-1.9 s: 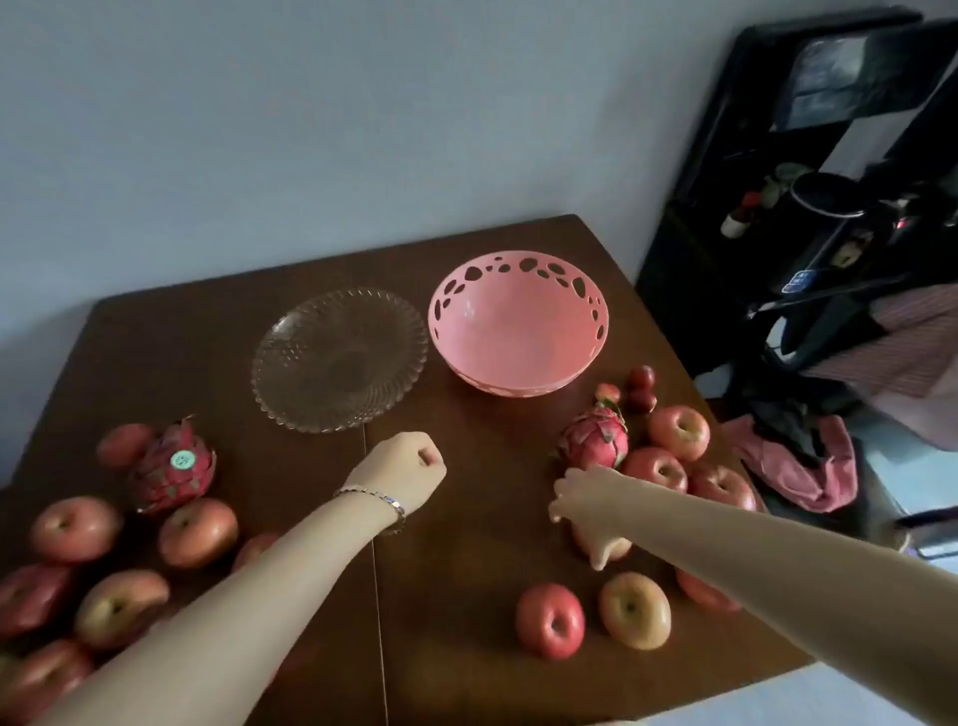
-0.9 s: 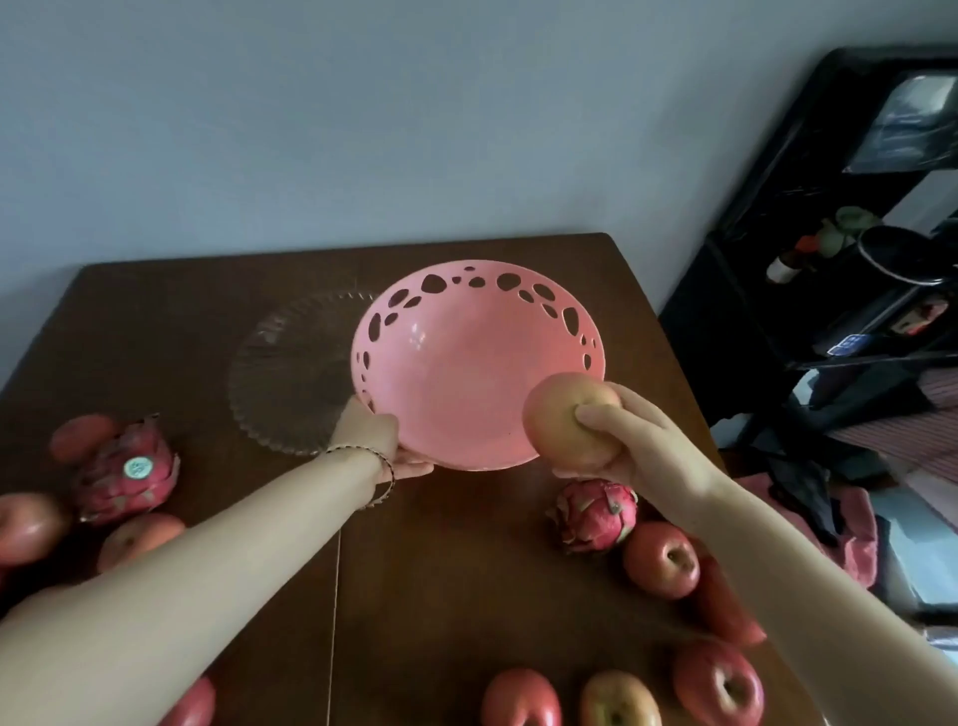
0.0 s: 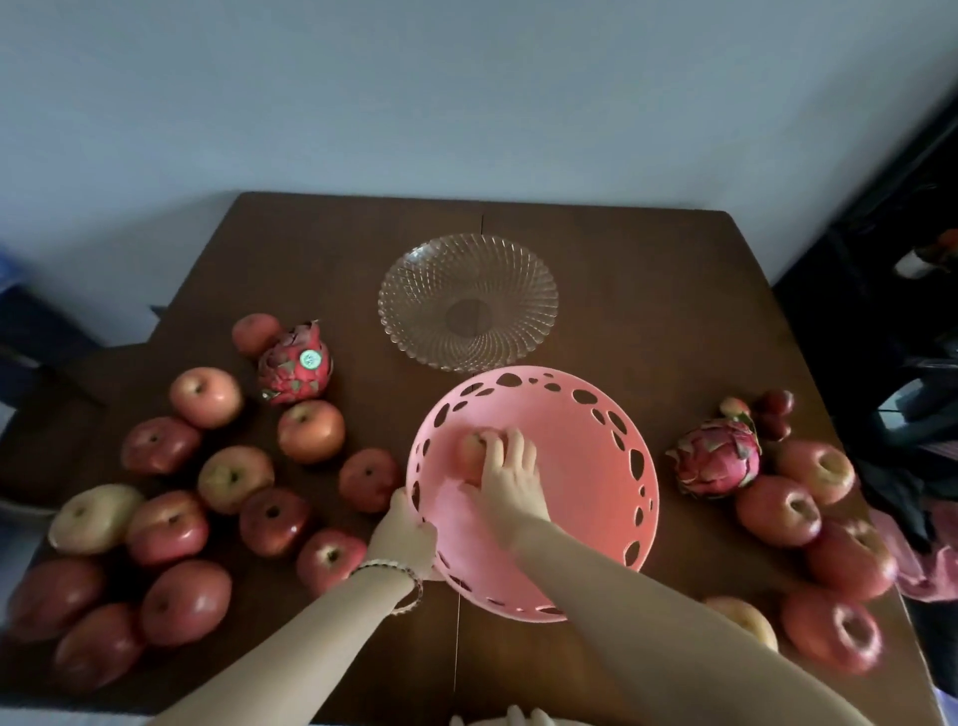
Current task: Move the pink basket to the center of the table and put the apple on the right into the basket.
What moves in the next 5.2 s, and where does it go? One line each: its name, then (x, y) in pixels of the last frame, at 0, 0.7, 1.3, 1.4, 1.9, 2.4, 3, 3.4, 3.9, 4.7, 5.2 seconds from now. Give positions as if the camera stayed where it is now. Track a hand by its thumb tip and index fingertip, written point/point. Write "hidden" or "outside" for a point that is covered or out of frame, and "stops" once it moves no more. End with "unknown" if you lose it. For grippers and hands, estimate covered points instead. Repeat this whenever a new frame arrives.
orange-red apple: (482, 457) (485, 460) (502, 454) (503, 457) (498, 448) stops
red apple: (630, 615) (630, 615) (681, 473) (645, 456) (544, 445) (548, 447) (557, 452) stops
yellow apple: (741, 624) (741, 624) (741, 624) (741, 624) hidden hidden (734, 641) (726, 567) (656, 580) (511, 511) (494, 521)
deep red apple: (831, 629) (831, 629) (831, 629) (831, 629) (831, 629) (831, 629) (831, 629) (831, 629) (824, 624) (564, 515) (561, 513)
left hand: (417, 529)/(421, 503) (507, 475)/(489, 447) (518, 472)/(511, 424) (518, 473)/(514, 424) (515, 466)/(495, 413) (509, 468)/(497, 418) (506, 471)/(558, 428) (726, 576)/(690, 509) (663, 566)/(672, 548) (535, 551)/(505, 491) (510, 523)/(480, 481)
right hand: (464, 481)/(485, 431) (682, 592)/(680, 548) (656, 506)/(668, 438) (615, 459)/(632, 420) (558, 458)/(550, 431) (544, 505)/(545, 457) (705, 654)/(679, 560) (692, 606)/(699, 522) (804, 648)/(829, 585) (538, 547)/(573, 464) (550, 550)/(581, 482)

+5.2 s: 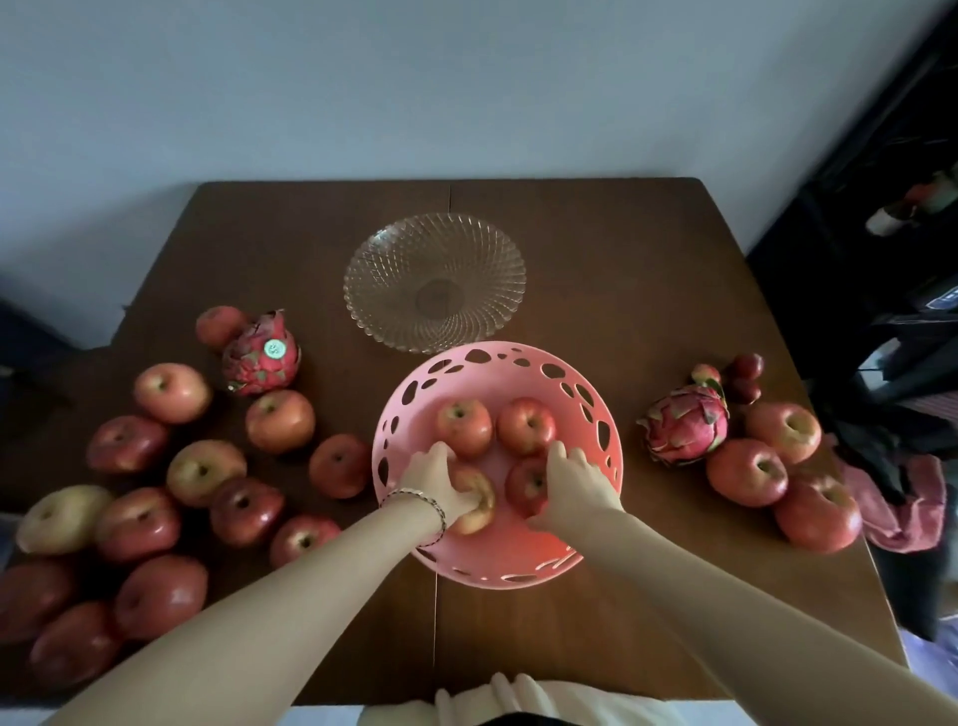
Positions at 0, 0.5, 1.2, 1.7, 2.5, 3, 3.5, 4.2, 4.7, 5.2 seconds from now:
yellow apple: (467, 498) (465, 483) (459, 502) (474, 515) (472, 504) (463, 474) (465, 475) (455, 480) (451, 480) (448, 481)
large red apple: (816, 510) (816, 510) (816, 510) (822, 501) (582, 471) (482, 523) (490, 524) (482, 531) (489, 536) (486, 539)
large pinkish-red apple: (747, 472) (747, 472) (747, 472) (747, 472) (747, 472) (747, 472) (747, 472) (727, 471) (543, 500) (568, 509)
left hand: (483, 499)/(453, 461) (480, 515)/(445, 456) (484, 444)/(445, 403) (497, 483)/(462, 407) (488, 512)/(477, 466) (467, 473)/(450, 459) (480, 462)/(459, 446) (525, 517)/(492, 486) (527, 531)/(492, 488) (591, 497)/(561, 452)
right hand: (522, 524)/(553, 456) (519, 530)/(538, 462) (517, 526)/(546, 457) (775, 497)/(818, 451) (558, 521)/(570, 434) (457, 568)/(472, 477) (465, 556)/(497, 474) (708, 496)/(727, 441) (544, 543)/(520, 460) (585, 522)/(579, 438)

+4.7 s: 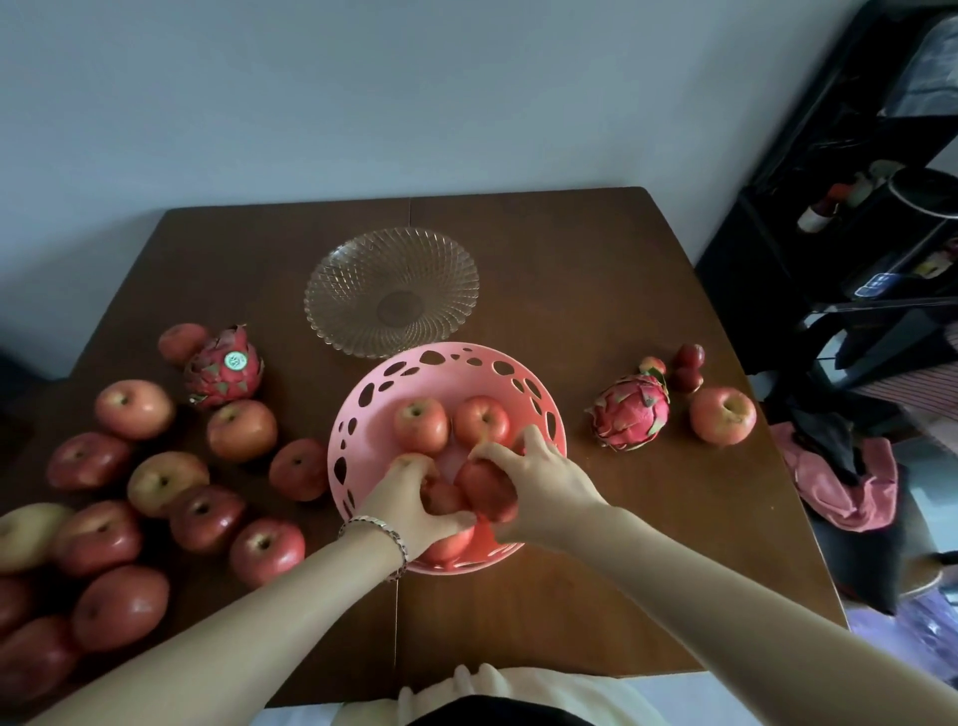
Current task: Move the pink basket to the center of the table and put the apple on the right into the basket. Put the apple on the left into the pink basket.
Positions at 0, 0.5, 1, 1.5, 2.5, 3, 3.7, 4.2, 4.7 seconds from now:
large pinkish-red apple: (488, 485) (513, 493) (513, 493) (511, 493) (505, 507) stops
pink-yellow apple: (721, 415) (721, 415) (715, 404) (542, 410) (518, 434) stops
pinkish-red apple: (266, 551) (266, 551) (266, 551) (266, 551) (266, 551) (257, 556) (487, 376) (494, 378) (481, 383)
dark red apple: (208, 518) (208, 518) (208, 518) (208, 518) (208, 518) (231, 523) (359, 406) (447, 371) (440, 370)
left hand: (476, 517)/(444, 480) (531, 479)/(508, 441) (530, 483)/(510, 455) (530, 478)/(499, 449) (281, 462)/(286, 442) (217, 549)/(241, 478) (378, 428)/(350, 360) (457, 394)/(453, 337) (437, 393)/(433, 334)
right hand: (489, 526)/(466, 450) (525, 501)/(521, 426) (694, 430)/(705, 385) (544, 452)/(505, 379) (310, 448)/(288, 422) (242, 602)/(271, 525) (462, 407)/(486, 349) (471, 403)/(495, 347) (428, 391)/(453, 333)

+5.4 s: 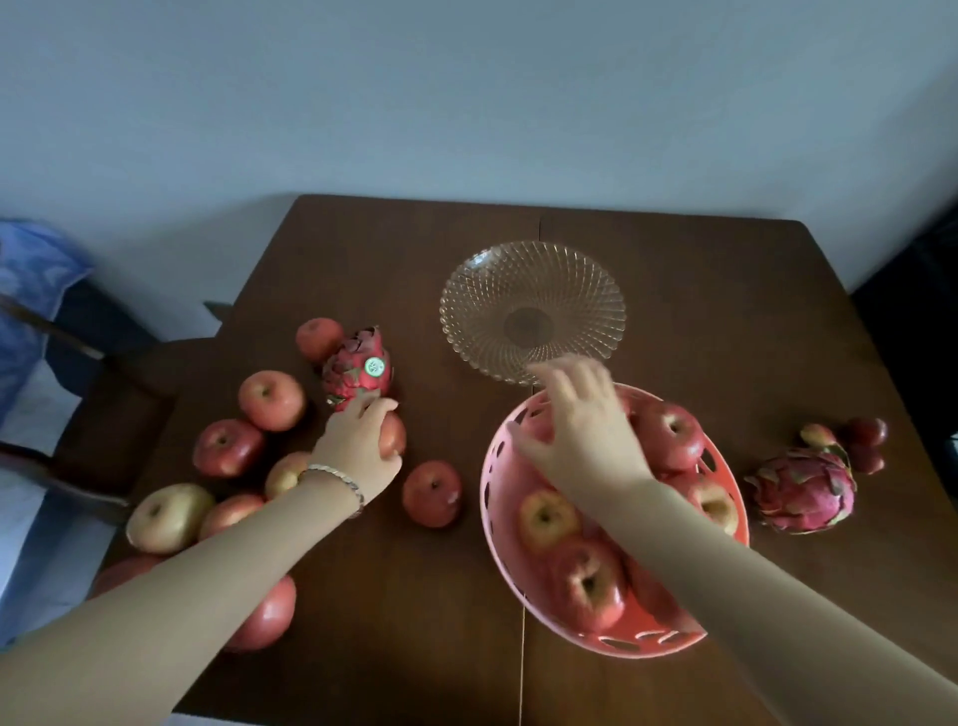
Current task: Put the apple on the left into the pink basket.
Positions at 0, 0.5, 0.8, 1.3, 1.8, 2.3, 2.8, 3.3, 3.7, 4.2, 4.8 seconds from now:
small red apple: (433, 494) (401, 492) (499, 443) (529, 460) (529, 430) (535, 436) stops
orange apple: (383, 434) (383, 440) (381, 446) (436, 468) (528, 500) (526, 509) (524, 509) (525, 508) (527, 510) (532, 514) hidden
pink dragon fruit without sticker: (802, 489) (802, 489) (802, 489) (802, 489) (802, 489) (802, 489) (802, 489) (782, 492) (702, 426) (593, 480) (632, 468)
left hand: (394, 451)/(394, 402) (388, 464)/(399, 413) (388, 474)/(393, 412) (453, 503)/(445, 416) (532, 534)/(532, 438) (531, 546)/(529, 454) (525, 546)/(521, 464) (560, 517)/(531, 459) (558, 521)/(529, 462) (559, 506)/(537, 462) (842, 433)/(830, 435)
right hand: (510, 422)/(531, 368) (393, 522)/(410, 449) (471, 482)/(497, 395) (525, 498)/(517, 418) (534, 454)/(520, 388) (554, 509)/(563, 459) (629, 477)/(618, 447) (788, 520)/(761, 456) (666, 474)/(701, 382) (566, 516)/(591, 435) (902, 458)/(915, 426)

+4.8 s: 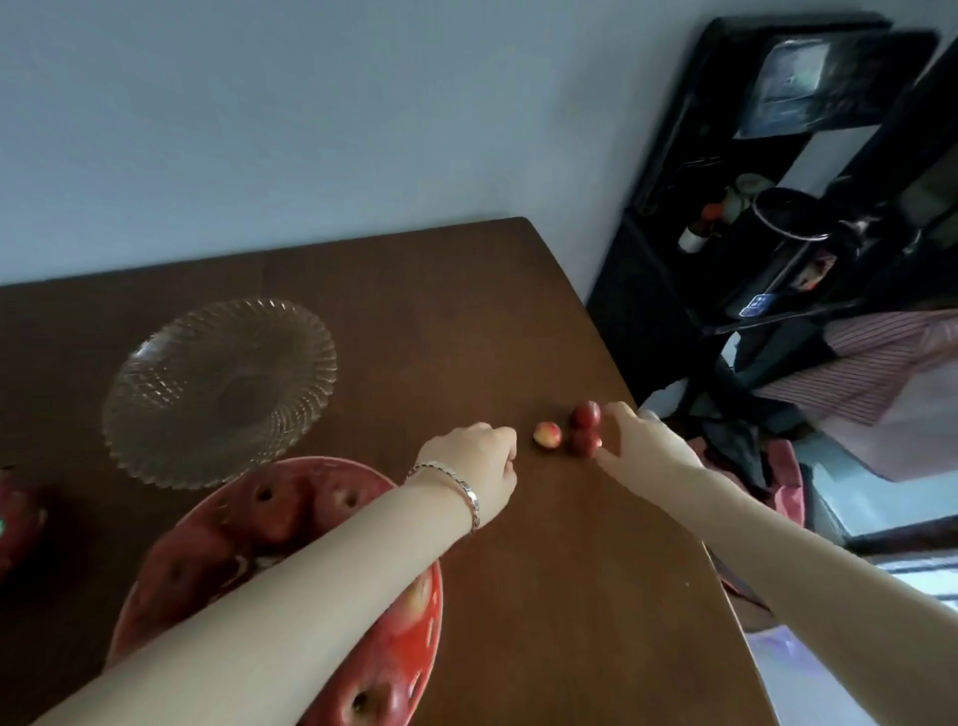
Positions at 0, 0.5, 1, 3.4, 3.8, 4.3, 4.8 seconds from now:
pink perforated basket: (277, 606) (277, 606) (277, 606) (303, 624) (369, 577) (454, 363) (434, 333)
small yellow-red plum: (548, 434) (552, 437) (551, 431) (431, 269) stops
small dark red plum: (585, 415) (584, 413) (604, 451) (462, 282) stops
small red plum: (585, 442) (604, 459) (629, 482) (473, 303) stops
left hand: (510, 451)/(512, 451) (557, 433)/(560, 404) (582, 433)/(564, 391) unknown
right hand: (592, 443)/(604, 405) (576, 411)/(573, 397) (605, 397)/(587, 444) (380, 523)/(395, 529) (442, 483)/(450, 488) (505, 287)/(516, 306) (489, 263)/(500, 289)

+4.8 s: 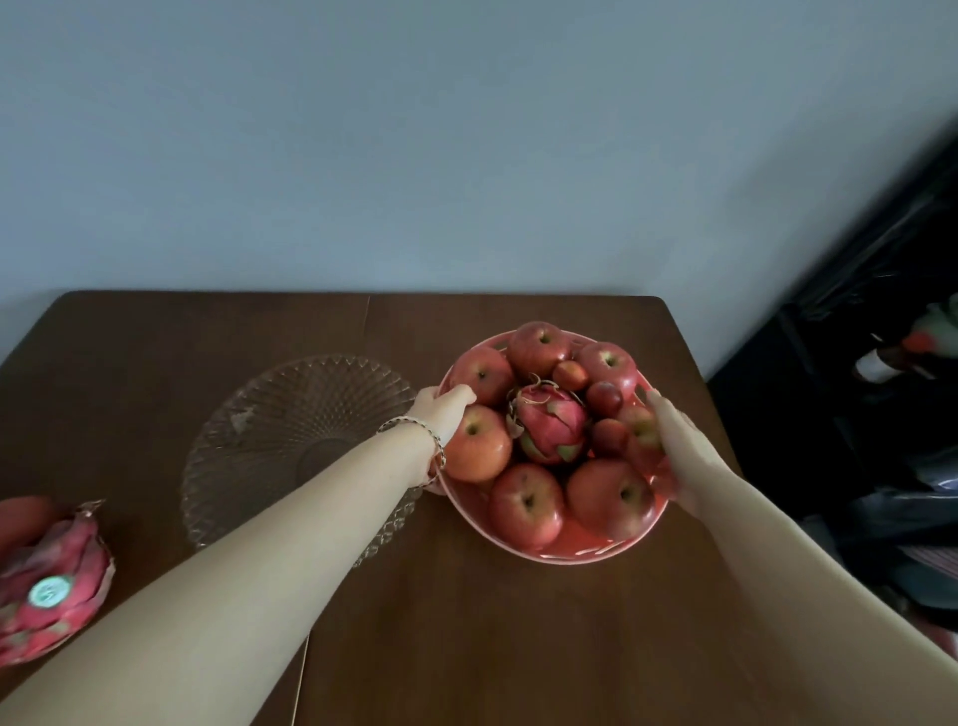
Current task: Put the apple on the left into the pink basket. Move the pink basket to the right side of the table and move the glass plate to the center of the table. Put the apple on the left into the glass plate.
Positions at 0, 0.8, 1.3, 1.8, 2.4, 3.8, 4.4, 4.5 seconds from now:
clear glass plate: (304, 457) hidden hidden outside outside stops
crimson apple: outside outside outside outside outside outside (279, 662) (278, 663)
right hand: (639, 385)/(638, 406) (527, 684)/(505, 662) outside outside outside outside (259, 685)/(312, 622) (262, 681)/(314, 622)

